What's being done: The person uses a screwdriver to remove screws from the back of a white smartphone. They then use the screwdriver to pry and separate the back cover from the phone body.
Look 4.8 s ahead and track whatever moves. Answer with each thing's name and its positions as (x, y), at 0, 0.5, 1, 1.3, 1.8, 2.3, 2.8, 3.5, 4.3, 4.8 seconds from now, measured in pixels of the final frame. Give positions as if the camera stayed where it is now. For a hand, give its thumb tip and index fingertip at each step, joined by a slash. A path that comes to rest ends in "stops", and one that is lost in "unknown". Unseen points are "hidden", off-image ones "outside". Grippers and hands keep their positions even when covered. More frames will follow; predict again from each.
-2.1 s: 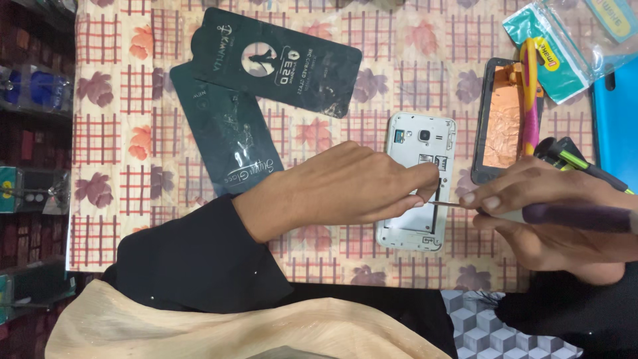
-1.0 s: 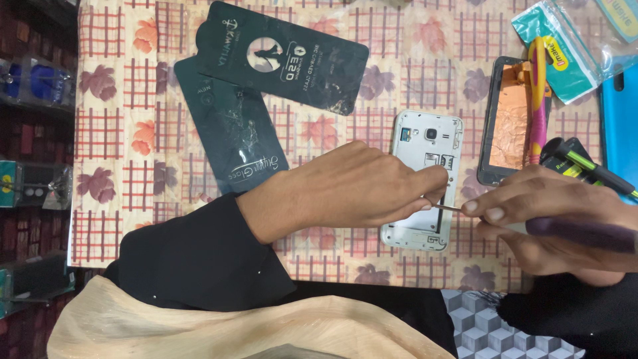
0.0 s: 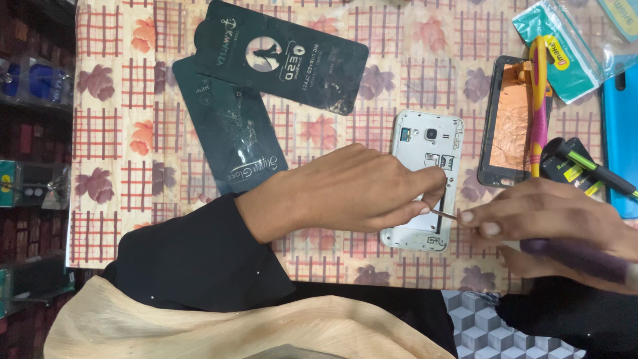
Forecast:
purple and white screwdriver: (546, 248) (559, 238) (567, 199) (558, 131) (539, 130) (540, 134) (552, 154) (556, 168) (547, 194) (552, 192)
left hand: (421, 208)/(421, 196) (428, 195)/(427, 186) (434, 172)/(430, 145) (416, 163)/(430, 119) (414, 171)/(427, 127) (412, 173)/(428, 130) (427, 176)/(445, 150) (431, 176)/(434, 165) (429, 175)/(432, 166) (429, 173)/(437, 161)
right hand: (505, 264)/(488, 232) (503, 255)/(503, 220) (499, 211)/(526, 199) (502, 141)/(564, 114) (486, 136)/(560, 93) (490, 140)/(589, 96) (491, 152)/(530, 129) (506, 171)/(530, 153) (549, 208)/(501, 178) (507, 197)/(521, 166)

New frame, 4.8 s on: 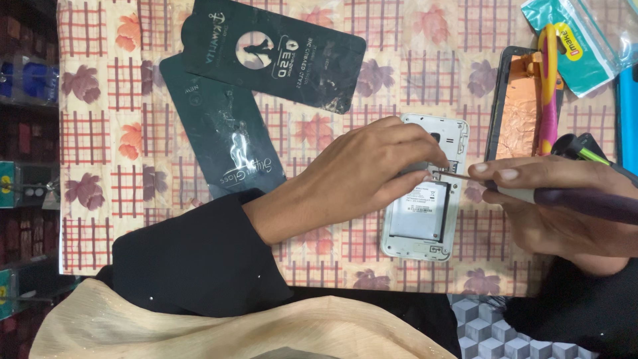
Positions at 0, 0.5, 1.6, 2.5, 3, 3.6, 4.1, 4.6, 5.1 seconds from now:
purple and white screwdriver: (552, 197) (550, 198) (544, 163) (530, 159) (526, 152) (518, 154) (506, 173) (500, 171) (507, 168)
white smartphone: (425, 187) (426, 188) (427, 188) (427, 188) (428, 189) (425, 197) (425, 214) (425, 218) (428, 220)
left hand: (429, 177)/(437, 165) (429, 181)/(433, 170) (420, 167)/(425, 137) (417, 164)/(424, 128) (419, 165)/(426, 129) (416, 175)/(426, 128) (416, 168)/(424, 130) (417, 165)/(423, 136) (421, 197)/(427, 135)
right hand: (508, 202)/(521, 170) (505, 206)/(519, 172) (491, 168)/(593, 150) (481, 162)/(563, 139) (480, 159)/(572, 141) (480, 169)/(568, 124) (485, 192)/(577, 150) (477, 193)/(559, 166) (472, 185)/(568, 149)

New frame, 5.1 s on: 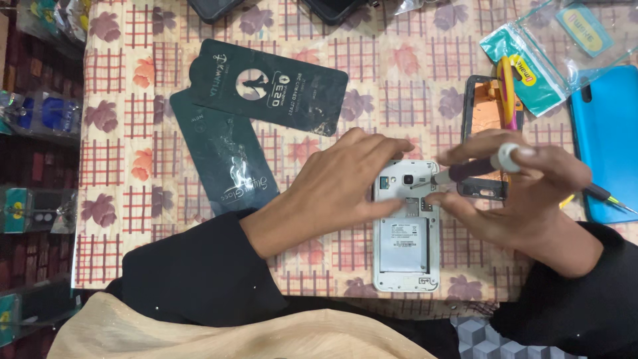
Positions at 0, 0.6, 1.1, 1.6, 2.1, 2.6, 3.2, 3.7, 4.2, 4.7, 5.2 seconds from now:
purple and white screwdriver: (467, 171) (497, 158) (495, 163) (490, 164) (481, 155) (484, 154) (484, 162) (488, 184) (477, 198) stops
left hand: (399, 203)/(402, 147) (392, 221)/(403, 155) stops
right hand: (442, 189)/(509, 149) (453, 170)/(534, 138) (457, 171)/(544, 144) (464, 165)/(528, 149) (462, 174)/(512, 131) (474, 173)/(508, 143) (455, 170)/(523, 137) (536, 193)/(457, 189) (527, 211)/(455, 197) (467, 210)/(510, 195) (444, 203)/(501, 181)

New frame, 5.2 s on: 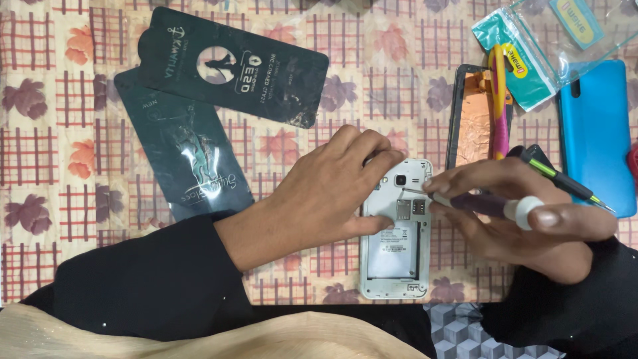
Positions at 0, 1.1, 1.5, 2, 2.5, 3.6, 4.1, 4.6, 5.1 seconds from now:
purple and white screwdriver: (474, 202) (491, 238) (479, 244) (474, 257) (463, 271) (481, 265) (477, 259) (481, 261) (479, 266)
white smartphone: (397, 228) (381, 176) (381, 176) (379, 175) (379, 174) stops
left hand: (386, 229)/(393, 157) (370, 172)/(369, 113) (370, 174)/(373, 112) (371, 174)/(372, 113) (369, 174)/(371, 110) (370, 171)/(372, 109) (369, 173)/(371, 112) (372, 171)/(375, 109) (374, 170)/(375, 110)
right hand: (437, 205)/(508, 189) (497, 246)/(463, 226) (481, 262)/(442, 241) (462, 276)/(508, 260) (523, 314)/(457, 250) (488, 300)/(516, 283) (473, 303)/(551, 274) (498, 313)/(496, 285) (520, 287)/(469, 257)

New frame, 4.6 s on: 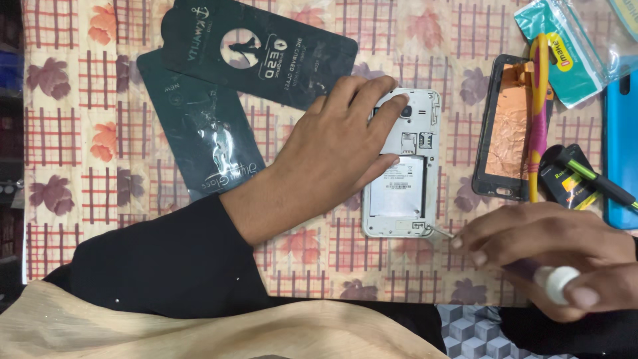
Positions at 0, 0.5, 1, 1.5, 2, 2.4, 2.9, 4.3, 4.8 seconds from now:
purple and white screwdriver: (506, 261) (502, 267) (510, 253) (526, 267) (494, 275) (500, 279) (494, 273) stops
right hand: (521, 317)/(523, 288) (547, 291)/(493, 257) (552, 295)/(493, 253) (597, 284)/(497, 256) (551, 322)/(542, 304) (553, 309)/(469, 284) (558, 311)/(473, 257) (554, 314)/(529, 279) (505, 293)/(471, 255)

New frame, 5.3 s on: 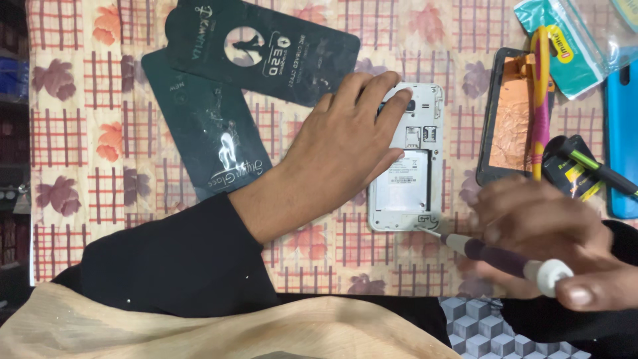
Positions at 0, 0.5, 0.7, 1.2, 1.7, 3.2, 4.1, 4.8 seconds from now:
purple and white screwdriver: (493, 256) (489, 257) (491, 256) (495, 252) (515, 269) (482, 281) (475, 279) (474, 300)
white smartphone: (407, 157) (404, 159) (404, 159) (403, 160) (414, 174) stops
left hand: (396, 158)/(401, 92) (395, 160)/(400, 94) (394, 161)/(399, 94) (396, 161)/(399, 95) (407, 173)/(404, 104) stops
right hand: (463, 274)/(536, 274) (462, 283)/(563, 272) (470, 270)/(555, 263) (467, 274)/(508, 259) (465, 285)/(554, 279) (554, 321)/(513, 293) (548, 322)/(524, 298) (487, 319)/(457, 283)

